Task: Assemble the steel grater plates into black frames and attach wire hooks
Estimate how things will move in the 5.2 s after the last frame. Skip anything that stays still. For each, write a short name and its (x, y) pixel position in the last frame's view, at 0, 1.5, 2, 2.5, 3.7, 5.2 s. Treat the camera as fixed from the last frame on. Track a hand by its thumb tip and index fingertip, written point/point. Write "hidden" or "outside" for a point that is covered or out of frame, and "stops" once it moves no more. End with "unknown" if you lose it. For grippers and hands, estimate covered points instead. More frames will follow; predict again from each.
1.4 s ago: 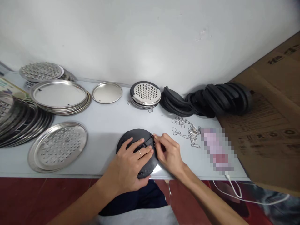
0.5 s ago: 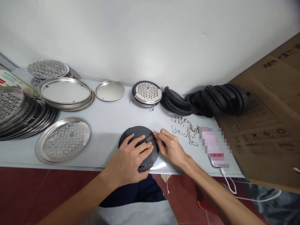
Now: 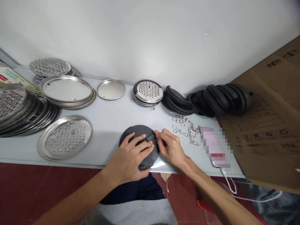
grater in round black frame: (139, 148) (139, 147) (139, 147) (138, 146) (143, 155) (152, 84)
wire hook: (155, 132) (155, 133) (156, 133) (156, 134) (163, 137) hidden
left hand: (150, 167)/(155, 148) (154, 160)/(157, 132) (153, 159)/(157, 133) (153, 159)/(158, 133) (134, 167)/(144, 146) (144, 75)/(142, 79)
right hand: (158, 138)/(153, 137) (158, 138)/(152, 135) (158, 139)/(153, 135) (158, 139)/(152, 138) (166, 140)/(164, 133) (165, 138)/(162, 132)

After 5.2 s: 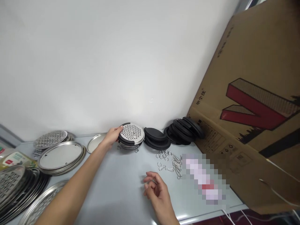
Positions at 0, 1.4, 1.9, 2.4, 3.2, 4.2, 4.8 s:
plain round steel plate: (61, 156) (61, 156) (62, 154) (64, 155) (62, 156) (127, 178) (125, 189)
left hand: (125, 127)/(125, 129) (72, 164)/(70, 155) (67, 164)/(70, 165) (67, 163)/(68, 164) (66, 164)/(69, 161) (122, 193)/(125, 197) (80, 148)/(80, 145)
right hand: (146, 182)/(145, 175) (144, 183)/(144, 181) (145, 182)/(144, 181) (145, 183)/(145, 182) (145, 183)/(144, 182) (141, 186)/(141, 174) (136, 194)/(137, 204)

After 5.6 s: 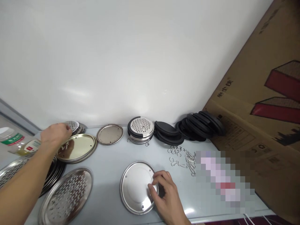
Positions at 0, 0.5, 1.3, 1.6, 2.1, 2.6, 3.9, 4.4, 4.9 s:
flat perforated steel disc: (68, 127) (62, 121) (140, 188) stops
left hand: (74, 129)/(67, 131) (66, 123)/(60, 124) (130, 198)/(133, 201) (128, 198)/(133, 201) (123, 193)/(124, 180) (130, 195)/(131, 173) (131, 197)/(128, 178) (132, 199)/(129, 179) (136, 200)/(131, 180)
right hand: (152, 184)/(153, 189) (152, 183)/(153, 188) (157, 180)/(157, 181) (155, 182)/(154, 182) (148, 194)/(148, 180) (148, 195)/(145, 182) (143, 206)/(142, 181) (142, 207)/(141, 184) (142, 207)/(141, 184)

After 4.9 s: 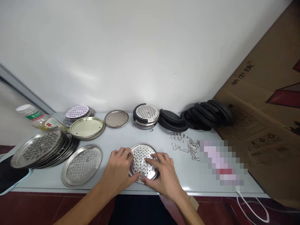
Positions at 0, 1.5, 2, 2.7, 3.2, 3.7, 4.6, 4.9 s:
flat perforated steel disc: (143, 162) (148, 162) (147, 162) (147, 163) (144, 165) (144, 167) (142, 168) (142, 163)
left hand: (139, 173)/(135, 157) (150, 162)/(154, 158) (152, 159)/(155, 153) (147, 168)/(155, 155) (144, 172)/(152, 155) (151, 171)/(150, 156) (150, 159)/(150, 157) (137, 142)/(144, 142)
right hand: (144, 178)/(144, 160) (155, 169)/(155, 153) (155, 166)/(152, 163) (148, 174)/(152, 162) (141, 189)/(150, 162) (141, 189)/(150, 163) (143, 188)/(151, 159) (145, 184)/(151, 159)

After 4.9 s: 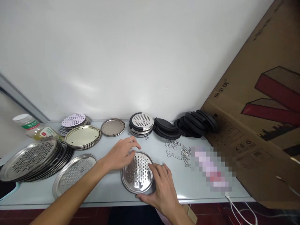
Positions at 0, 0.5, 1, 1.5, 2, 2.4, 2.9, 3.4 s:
plain round steel plate: (138, 173) (137, 167) (138, 166) (140, 169) (140, 169) (140, 168) (139, 168) hidden
flat perforated steel disc: (138, 172) (138, 165) (139, 164) (139, 164) hidden hidden hidden hidden
rimmed steel grater plate: (75, 175) (75, 175) (79, 172) (108, 176) (142, 164) (140, 161) (139, 164) (138, 164)
left hand: (133, 150)/(140, 150) (82, 186)/(81, 177) (89, 187)/(91, 184) (90, 185)/(91, 186) (131, 156)/(130, 153) (129, 157)/(127, 154) (126, 156)/(126, 156) (126, 155)/(127, 153)
right hand: (141, 194)/(147, 167) (145, 183)/(146, 178) (147, 181)/(147, 179) (147, 185)/(148, 171) (154, 162)/(154, 152) (150, 164)/(152, 151) (148, 167)/(149, 156) (145, 166)/(146, 152)

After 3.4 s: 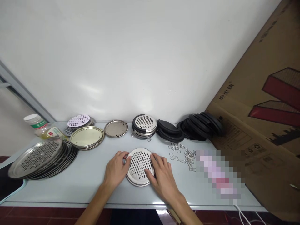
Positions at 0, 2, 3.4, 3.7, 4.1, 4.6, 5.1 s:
rimmed steel grater plate: (141, 166) (152, 182) (172, 172) (173, 172) (174, 169) (154, 167) (147, 169)
round black plastic frame: (169, 128) (169, 128) (180, 124) (177, 130) (134, 174) (135, 173) (139, 173)
left hand: (129, 156)/(130, 155) (137, 172)/(137, 180) (178, 129)/(178, 126) (165, 142)/(170, 138) (116, 187)/(126, 183) (129, 191)/(127, 156) (134, 195)/(129, 156)
right hand: (148, 169)/(149, 154) (168, 173)/(163, 182) (181, 172)/(180, 164) (182, 173)/(181, 164) (183, 170)/(181, 162) (161, 160)/(160, 152) (153, 162)/(155, 154)

